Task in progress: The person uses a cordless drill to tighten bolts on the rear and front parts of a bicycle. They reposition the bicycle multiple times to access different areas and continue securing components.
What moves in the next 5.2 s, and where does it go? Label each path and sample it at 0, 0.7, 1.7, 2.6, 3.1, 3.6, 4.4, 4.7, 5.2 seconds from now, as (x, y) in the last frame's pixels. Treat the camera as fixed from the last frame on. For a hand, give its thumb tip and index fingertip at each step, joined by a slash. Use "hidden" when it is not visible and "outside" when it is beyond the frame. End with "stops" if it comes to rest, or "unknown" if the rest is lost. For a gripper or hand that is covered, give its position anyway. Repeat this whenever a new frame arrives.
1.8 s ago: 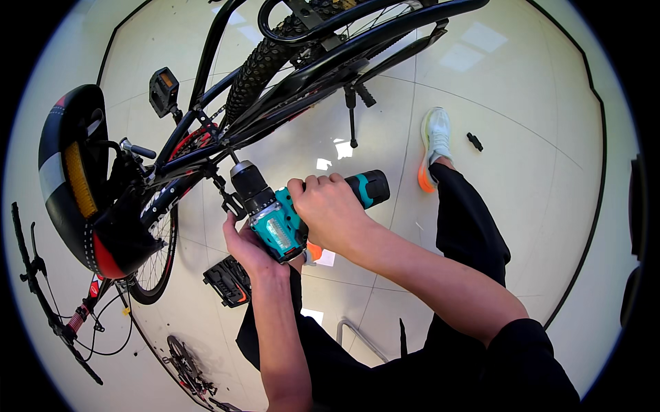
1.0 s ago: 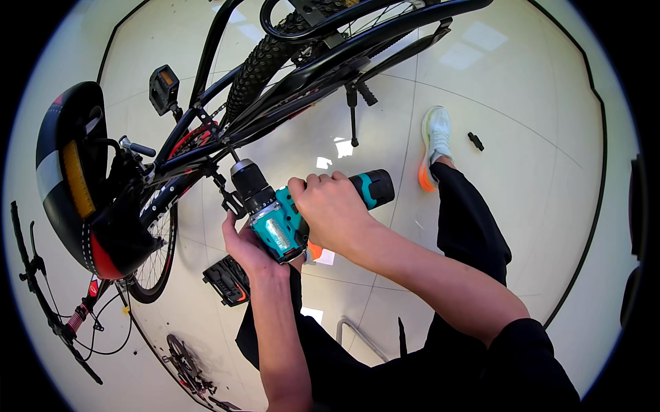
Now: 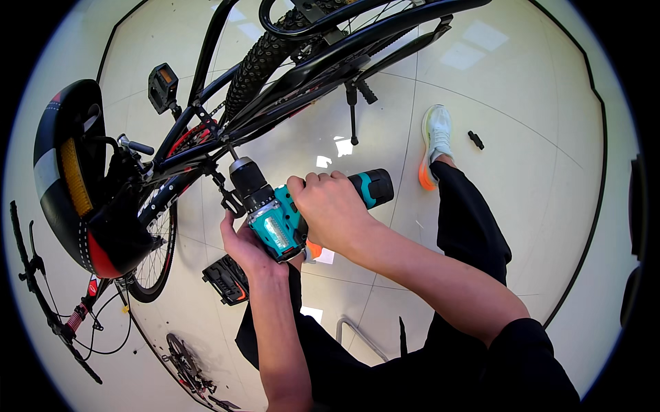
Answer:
teal and black cordless drill: (288, 211) (288, 212) (288, 211) (288, 211) (288, 211) (288, 211) (290, 212) (293, 211) (301, 208)
left hand: (228, 213)/(265, 198) (228, 212)/(265, 195) (229, 213)/(266, 195) (230, 210)/(266, 195) (230, 210)/(266, 197) (232, 210)/(267, 196) (232, 211)/(269, 195) (234, 212)/(270, 196) (241, 209)/(276, 197)
right hand: (320, 215)/(307, 195) (321, 215)/(309, 196) (322, 214)/(309, 195) (321, 214)/(310, 194) (323, 213)/(310, 193) (322, 215)/(309, 192) (323, 214)/(309, 193) (326, 208)/(313, 191) (332, 210)/(317, 192)

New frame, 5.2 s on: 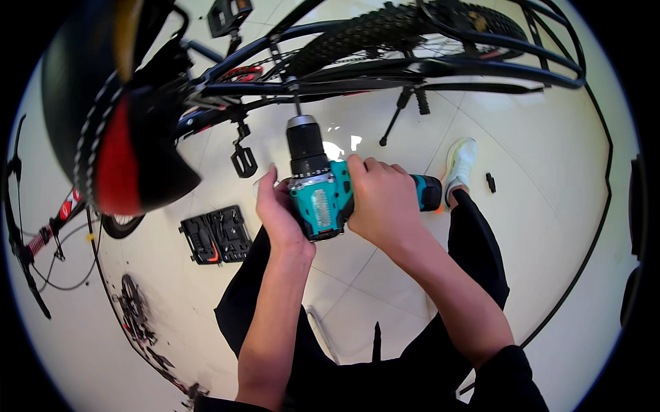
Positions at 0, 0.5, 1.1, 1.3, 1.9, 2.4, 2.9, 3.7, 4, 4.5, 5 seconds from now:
teal and black cordless drill: (334, 190) (341, 191) (363, 209) (362, 219) (353, 213) (351, 212) (361, 181) (341, 186) (336, 185) stops
left hand: (270, 170)/(309, 169) (278, 169)/(308, 178) (289, 107)/(265, 78) (288, 98)/(275, 82) (286, 109)/(274, 80) (279, 98)/(270, 83) (265, 115)/(264, 105) (274, 147)/(322, 153) (274, 147)/(317, 144) (265, 142)/(315, 149) (257, 142)/(312, 150)
right hand: (363, 202)/(358, 179) (370, 200)/(363, 175) (387, 221)/(378, 200) (386, 231)/(379, 214) (376, 222)/(371, 211) (378, 222)/(370, 207) (399, 198)/(391, 166) (379, 191)/(370, 169) (373, 190)/(367, 170) (369, 193)/(364, 172) (369, 194)/(363, 173)

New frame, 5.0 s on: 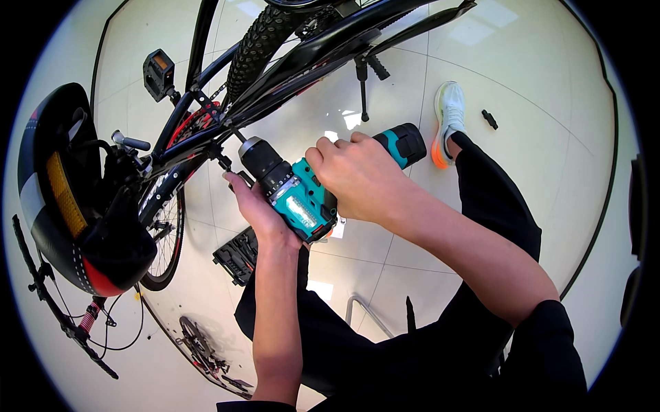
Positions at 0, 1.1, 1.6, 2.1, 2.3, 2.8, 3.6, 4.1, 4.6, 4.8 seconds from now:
teal and black cordless drill: (308, 188) (307, 188) (306, 189) (304, 190) (304, 190) (304, 190) (324, 195) (405, 238) (507, 376) (508, 388)
left hand: (227, 176)/(282, 161) (225, 176)/(279, 161) (222, 174)/(279, 161) (223, 173)/(276, 162) (223, 173)/(276, 165) (224, 172)/(276, 165) (249, 174)/(305, 173) (303, 201)/(335, 198) (294, 308)/(311, 296) (308, 353)/(319, 342)
right hand: (347, 183)/(332, 166) (347, 184)/(329, 166) (341, 182)/(325, 166) (342, 188)/(325, 166) (342, 189)/(324, 168) (342, 189)/(325, 168) (359, 196)/(343, 174) (404, 263)/(407, 246) (498, 383)/(485, 367) (498, 393)/(489, 382)

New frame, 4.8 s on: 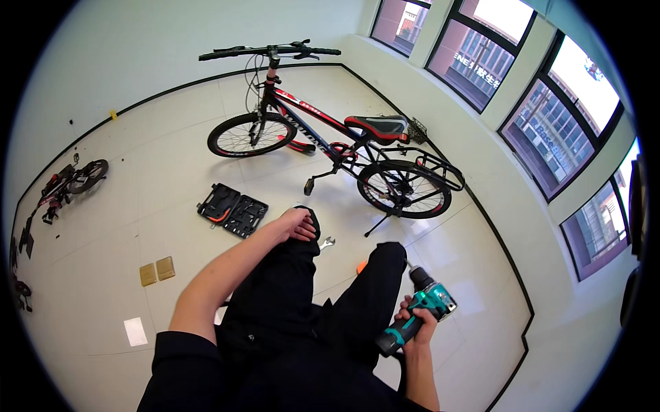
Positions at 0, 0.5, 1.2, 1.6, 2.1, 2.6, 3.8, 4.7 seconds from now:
teal and black cordless drill: (425, 307) (387, 337) (246, 279) (245, 283) (223, 274) (226, 279) (205, 215) (191, 103)
left hand: (310, 215)/(311, 224) (345, 375)/(363, 314) (256, 296)/(260, 289) (250, 300)/(256, 289) (245, 291)/(244, 273) (248, 295)/(246, 290) (209, 231)/(209, 233) (198, 121)/(204, 112)
right hand: (416, 310)/(408, 298) (352, 337)/(358, 317) (352, 302)/(355, 283) (392, 285)/(396, 274) (408, 153)/(409, 161) (391, 130)/(394, 135) (408, 130)/(410, 141) (401, 167)/(402, 173)

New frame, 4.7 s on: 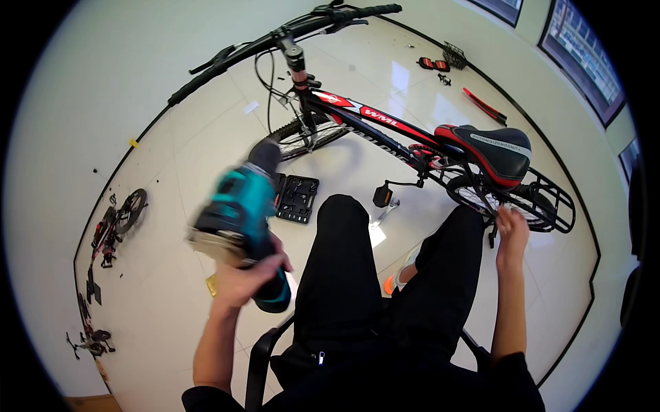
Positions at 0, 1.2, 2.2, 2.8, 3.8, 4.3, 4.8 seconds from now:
teal and black cordless drill: (244, 224) (243, 31) (241, 37) (274, 121) (293, 141) (298, 138) (291, 145)
left hand: (282, 261)/(272, 226) (253, 43)/(249, 53) (264, 49)/(251, 58) (294, 126)/(295, 114) (301, 140)/(309, 132) (302, 139)/(310, 129) (296, 150)/(307, 137)
right hand: (508, 209)/(505, 206) (444, 314)/(450, 301) (445, 313)/(451, 302) (446, 312)/(451, 302) stops

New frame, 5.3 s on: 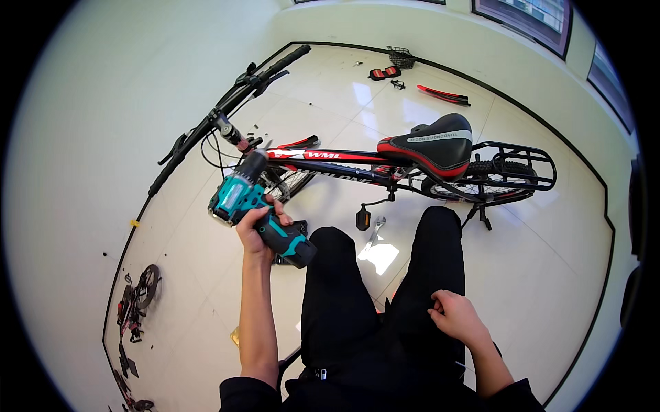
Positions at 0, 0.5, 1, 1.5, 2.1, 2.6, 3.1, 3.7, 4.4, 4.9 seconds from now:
teal and black cordless drill: (253, 208) (402, 296) (489, 299) (501, 306) (490, 304) (489, 303) (480, 295) (479, 291) (414, 224) (409, 187)
left hand: (265, 210)/(272, 200) (400, 313)/(401, 286) (476, 316)/(485, 279) (491, 304)/(500, 281) (483, 308)/(491, 274) (484, 311)/(486, 278) (480, 310)/(478, 283) (479, 311)/(482, 282) (439, 244)/(440, 230) (421, 205)/(423, 197)
right hand: (433, 312)/(437, 302) (427, 316)/(432, 292) (449, 318)/(451, 301) (456, 321)/(457, 304) (452, 322)/(452, 304) (451, 324)/(450, 306) (440, 329)/(442, 302) (437, 327)/(443, 300) (439, 315)/(448, 285) (432, 322)/(435, 308)

